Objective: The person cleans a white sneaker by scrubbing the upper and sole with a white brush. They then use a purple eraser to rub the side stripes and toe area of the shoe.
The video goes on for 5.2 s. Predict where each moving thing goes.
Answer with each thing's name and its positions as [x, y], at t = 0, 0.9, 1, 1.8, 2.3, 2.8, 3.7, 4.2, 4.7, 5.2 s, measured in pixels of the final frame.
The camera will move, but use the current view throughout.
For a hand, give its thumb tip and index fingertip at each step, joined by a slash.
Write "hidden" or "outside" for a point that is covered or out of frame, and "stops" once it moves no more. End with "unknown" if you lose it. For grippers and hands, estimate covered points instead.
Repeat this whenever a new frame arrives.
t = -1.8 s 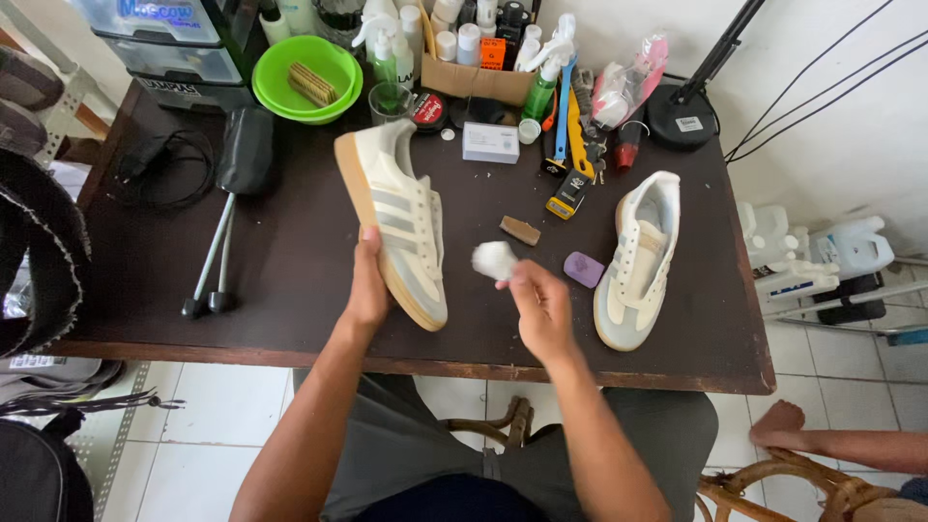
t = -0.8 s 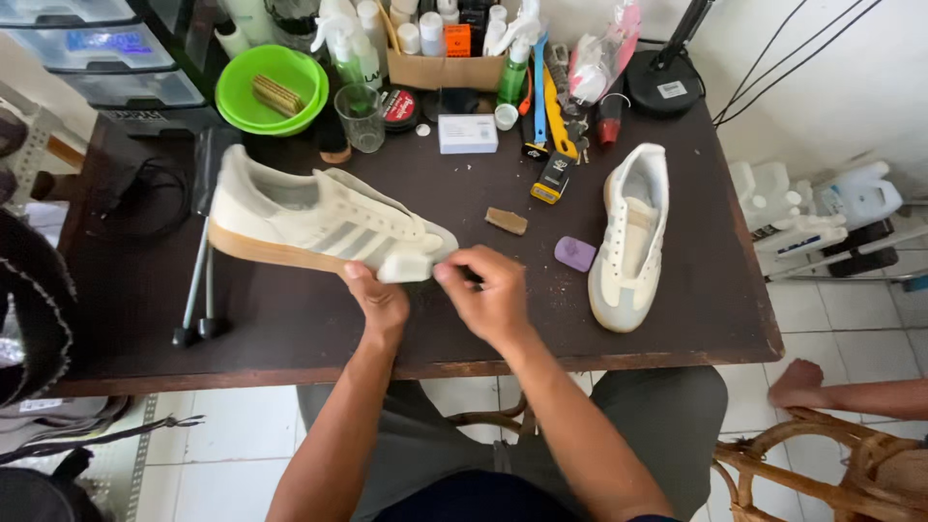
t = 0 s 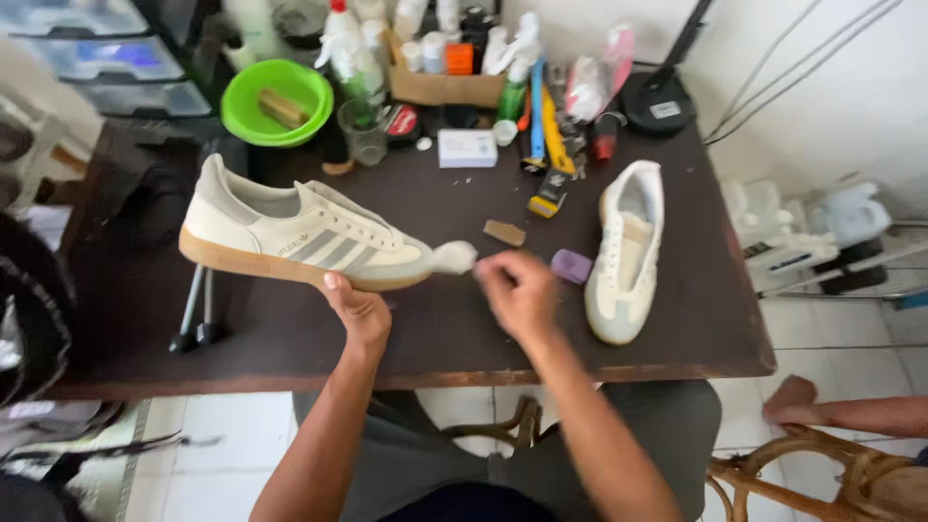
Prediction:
white sneaker with grey stripes: [302, 235] [308, 231] [298, 238] [372, 258] [399, 250] [404, 248] [391, 246] [399, 253] [408, 254] [427, 275]
white brush with black handle: [458, 260] [412, 275] [462, 253] [504, 254] stops
left hand: [337, 272]/[342, 245] [331, 259]/[351, 228] [310, 275]/[327, 233] [326, 280]/[392, 254] [356, 267]/[417, 244] [359, 262]/[414, 243] [357, 261]/[434, 263] [358, 271]/[433, 273] [368, 248]/[430, 243] [381, 273]/[417, 257]
right hand: [480, 271]/[483, 273] [440, 278]/[445, 283] [485, 262]/[491, 269] [476, 365]/[467, 315] [446, 414]/[431, 367] [443, 396]/[426, 352] [437, 366]/[427, 305] [433, 365]/[427, 298] [452, 397]/[442, 334] [455, 450]/[424, 390]

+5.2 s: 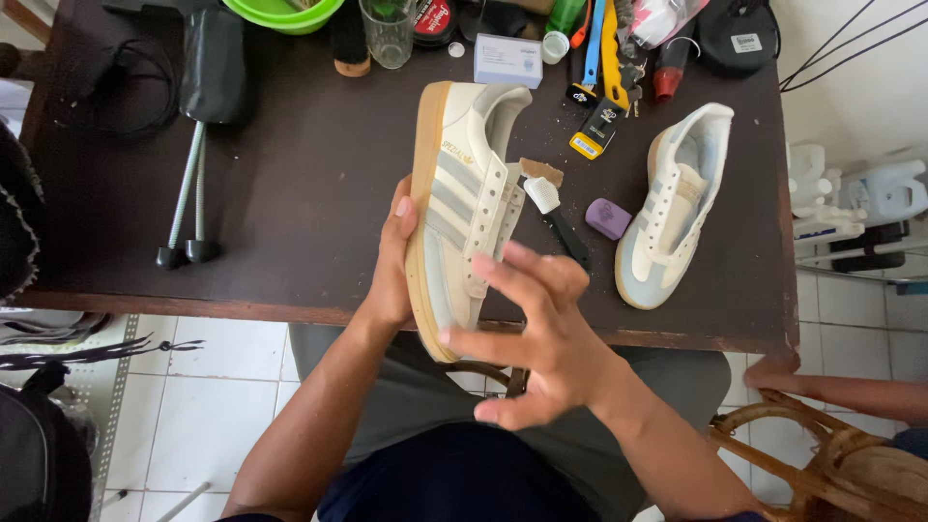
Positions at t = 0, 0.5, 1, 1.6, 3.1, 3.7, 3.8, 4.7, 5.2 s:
white sneaker with grey stripes: [461, 215] [470, 222] [481, 234] [491, 244] [389, 280] [448, 345] [442, 350] [447, 323] [447, 325]
white brush with black handle: [547, 202] [547, 202] hidden hidden [506, 205] [531, 216] [539, 218] [542, 186] [484, 274]
left hand: [409, 206]/[449, 191] [420, 210]/[468, 201] [445, 223]/[486, 214] [447, 231]/[489, 226] [359, 285]/[403, 236] [423, 260]/[439, 205] [422, 253]/[443, 196] [448, 209]/[472, 181] [478, 213]/[499, 202]
right hand: [481, 418]/[447, 347] [469, 351]/[443, 266] [487, 356]/[459, 280] [524, 309]/[508, 222] [492, 241]/[498, 193] [531, 247]/[537, 200] [545, 244]/[543, 205] [547, 227]/[540, 223] [499, 200]/[515, 239]

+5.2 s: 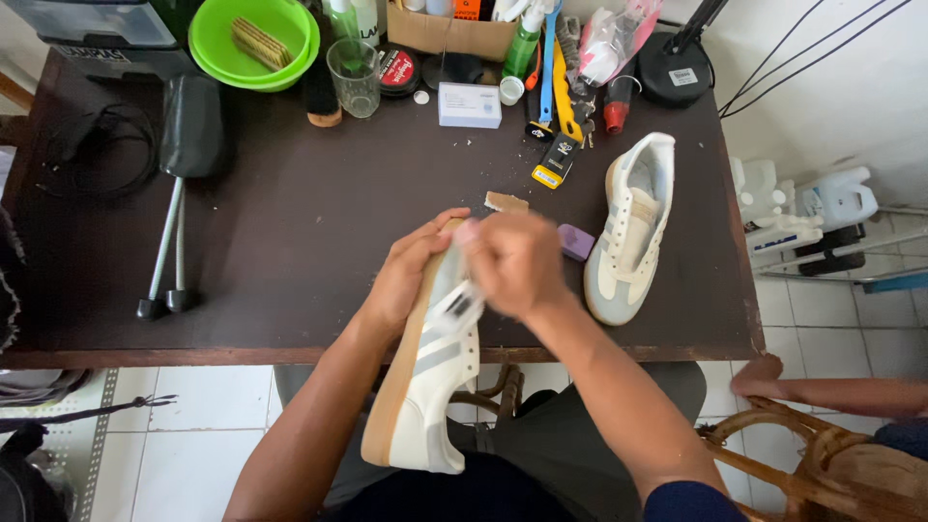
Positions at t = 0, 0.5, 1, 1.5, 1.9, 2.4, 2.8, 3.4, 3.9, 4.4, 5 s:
white sneaker with grey stripes: [425, 355] [425, 389] [435, 420] [442, 433] [447, 425] [456, 433] [450, 436] [446, 443] [444, 436] [439, 450] [436, 431]
white brush with black handle: [458, 303] [503, 242] [491, 289] [467, 339] [505, 270] [475, 343] [504, 305] [511, 283] [489, 310] [457, 377] [477, 327]
left hand: [447, 246]/[467, 235] [458, 274]/[476, 267] [456, 316]/[481, 302] [451, 319]/[470, 299] [468, 315]/[492, 298] [460, 308]/[484, 304] [457, 321]/[483, 324] [457, 330]/[487, 309] [453, 325]/[484, 313] [451, 330]/[482, 303] [432, 300]/[473, 296]
right hand: [465, 234]/[483, 268] [550, 196]/[565, 227] [514, 234]/[518, 269] [489, 278]/[501, 304] [555, 229]/[567, 261] [485, 276]/[514, 308] [534, 263]/[548, 289] [561, 241]/[584, 262] [513, 255]/[534, 281] [494, 300]/[509, 330] [501, 264]/[525, 287]

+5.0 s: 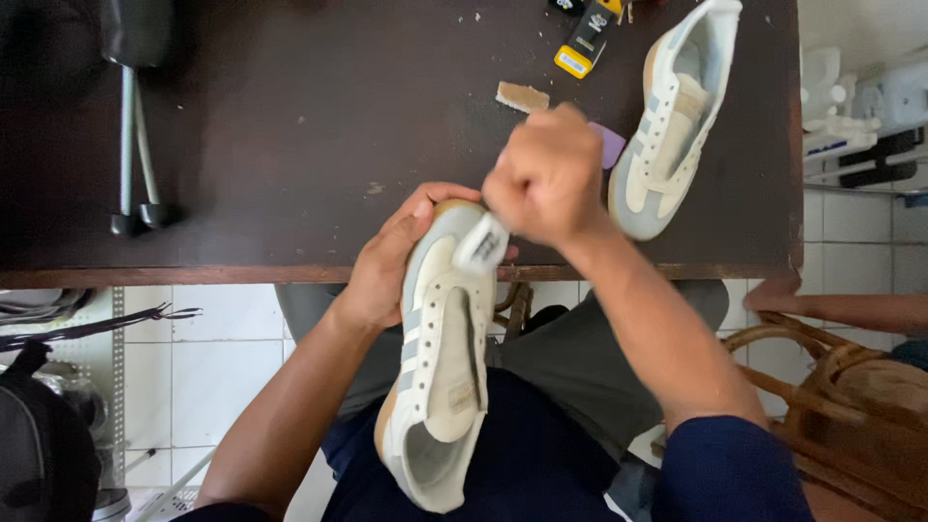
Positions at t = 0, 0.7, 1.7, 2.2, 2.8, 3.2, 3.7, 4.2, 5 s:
white sneaker with grey stripes: [438, 355] [436, 363] [371, 331] [426, 278] [384, 344] [409, 358] [409, 367] [402, 372] [397, 366]
white brush with black handle: [484, 242] [475, 212] [499, 394] [525, 341] [494, 398] [487, 270] [483, 319] [477, 338] [483, 314]
left hand: [430, 211]/[479, 207] [427, 230]/[463, 229] [332, 209]/[336, 204] [322, 189]/[441, 204] [378, 217]/[421, 203] [441, 229]/[477, 222] [456, 235]/[487, 233] [447, 239]/[477, 235] [442, 234]/[476, 229]
right hand: [514, 167]/[541, 195] [502, 143]/[521, 174] [457, 392]/[413, 328] [463, 330]/[497, 280] [415, 350]/[502, 343] [481, 201]/[507, 235] [468, 236]/[503, 269] [452, 247]/[479, 298] [548, 125]/[552, 157]

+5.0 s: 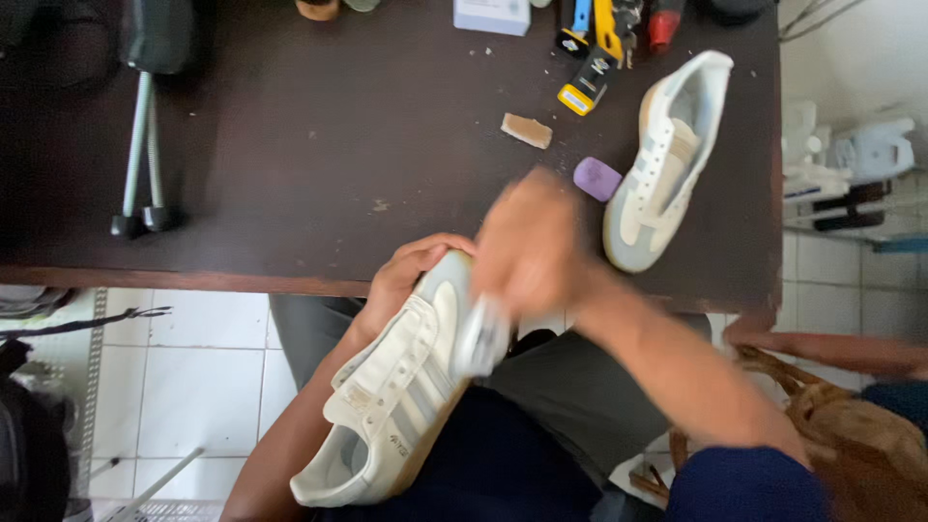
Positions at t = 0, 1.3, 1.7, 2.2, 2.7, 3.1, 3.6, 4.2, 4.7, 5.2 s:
white sneaker with grey stripes: [394, 384] [406, 384] [402, 382] [381, 378] [396, 319] [417, 322] [425, 321] [417, 324] [438, 331] [440, 330]
white brush with black handle: [483, 336] [502, 257] [487, 224] [498, 155] [498, 205] [490, 215] [489, 213] [530, 197] [493, 212] [495, 213]
left hand: [448, 255]/[480, 253] [458, 256]/[491, 253] [425, 257]/[484, 235] [370, 277]/[426, 242] [357, 211]/[409, 157] [385, 215]/[433, 170] [394, 212]/[441, 167] [381, 214]/[442, 174] [390, 233]/[448, 180] [393, 236]/[454, 184]
right hand: [556, 160]/[558, 190] [521, 182]/[550, 220] [528, 149]/[552, 193] [522, 192]/[529, 166] [540, 241]/[529, 196] [531, 259]/[506, 212] [522, 266]/[502, 231] [548, 266]/[530, 234] [557, 272]/[525, 229] [555, 272]/[528, 231]

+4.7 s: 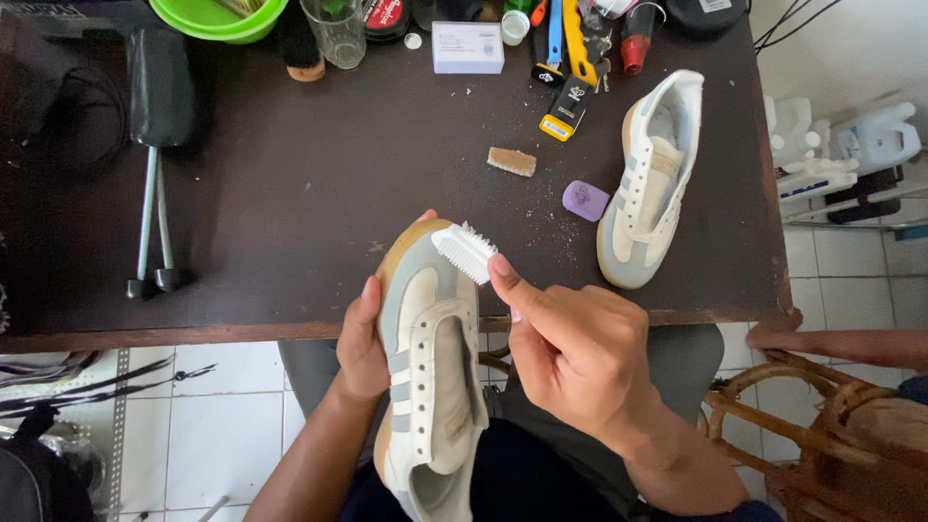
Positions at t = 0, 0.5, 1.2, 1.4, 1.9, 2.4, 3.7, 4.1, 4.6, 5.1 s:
white sneaker with grey stripes: [429, 371] [431, 370] [422, 369] [429, 369] [421, 368] [426, 373] [433, 360] [429, 338] [427, 342] [441, 331]
white brush with black handle: [468, 254] [469, 255] [502, 232] [447, 262] [464, 256] [490, 252] [483, 218] [478, 196] [480, 191] [492, 193]
left hand: [373, 283]/[430, 224] [377, 285]/[435, 227] [366, 280]/[430, 227] [376, 279]/[443, 230] [365, 283]/[432, 228] [374, 285]/[441, 234] [385, 259]/[442, 214] [387, 247]/[445, 211] [383, 246]/[439, 207] [398, 246]/[428, 187]
right hand: [537, 305]/[499, 268] [535, 306]/[501, 271] [581, 253]/[549, 236] [536, 231]/[506, 254] [547, 230]/[519, 251] [554, 242]/[540, 250] [546, 215]/[528, 231] [516, 203]/[517, 205] [515, 206]/[514, 203] [530, 228]/[527, 230]

